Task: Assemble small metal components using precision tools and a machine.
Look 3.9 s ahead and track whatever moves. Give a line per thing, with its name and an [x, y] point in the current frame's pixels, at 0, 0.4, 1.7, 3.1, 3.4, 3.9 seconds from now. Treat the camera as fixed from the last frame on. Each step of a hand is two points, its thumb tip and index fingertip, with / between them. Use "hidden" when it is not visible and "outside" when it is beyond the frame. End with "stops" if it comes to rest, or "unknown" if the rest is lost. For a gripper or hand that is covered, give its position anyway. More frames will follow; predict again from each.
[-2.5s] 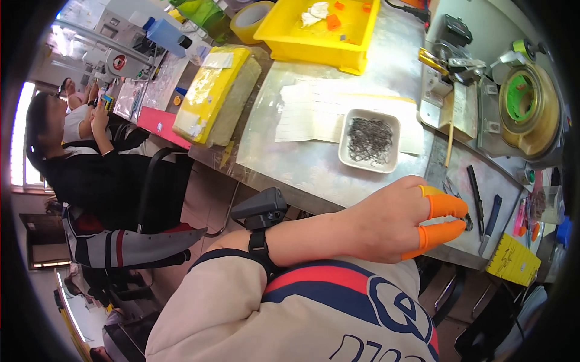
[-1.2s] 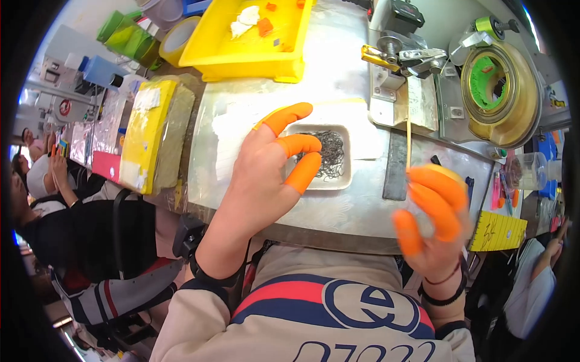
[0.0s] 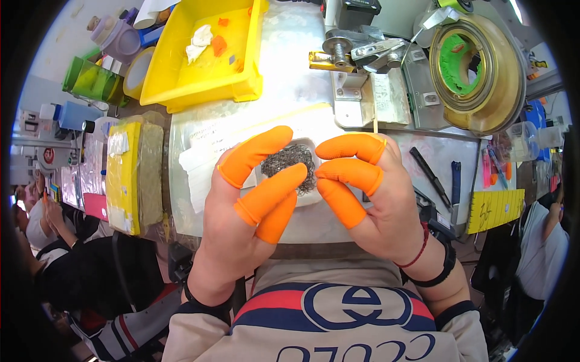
small thin metal component: [310, 174] hidden hidden outside [368, 6] [388, 25]
left hand: [292, 193]/[301, 168] [316, 251]/[346, 243] [393, 40]/outside [318, 7]/outside [340, 14]/outside [364, 36]/[369, 13]
right hand: [333, 187]/[327, 174] [357, 247]/[351, 234] [405, 113]/[408, 89] unknown

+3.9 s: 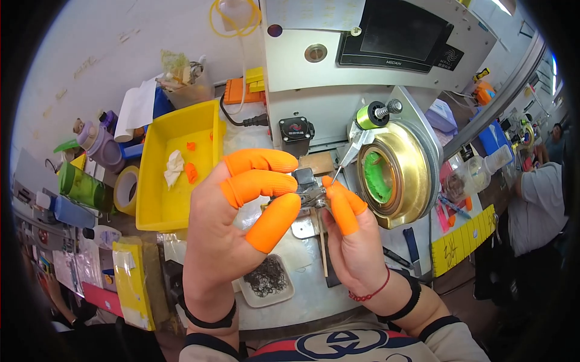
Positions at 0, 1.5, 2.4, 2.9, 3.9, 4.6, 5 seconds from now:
small thin metal component: [302, 192] hidden hidden hidden [319, 189] hidden hidden
left hand: [287, 204]/[287, 190] [268, 167]/[268, 152] [294, 195]/[307, 173] [300, 197]/[309, 179] [306, 195]/[315, 184] [300, 189]/[313, 181] [305, 191]/[317, 180]
right hand: [334, 201]/[322, 183] [331, 286]/[335, 263] [328, 193]/[322, 189] [325, 193]/[322, 187] [327, 192]/[322, 183] [309, 211]/[328, 171] [279, 211]/[298, 158]

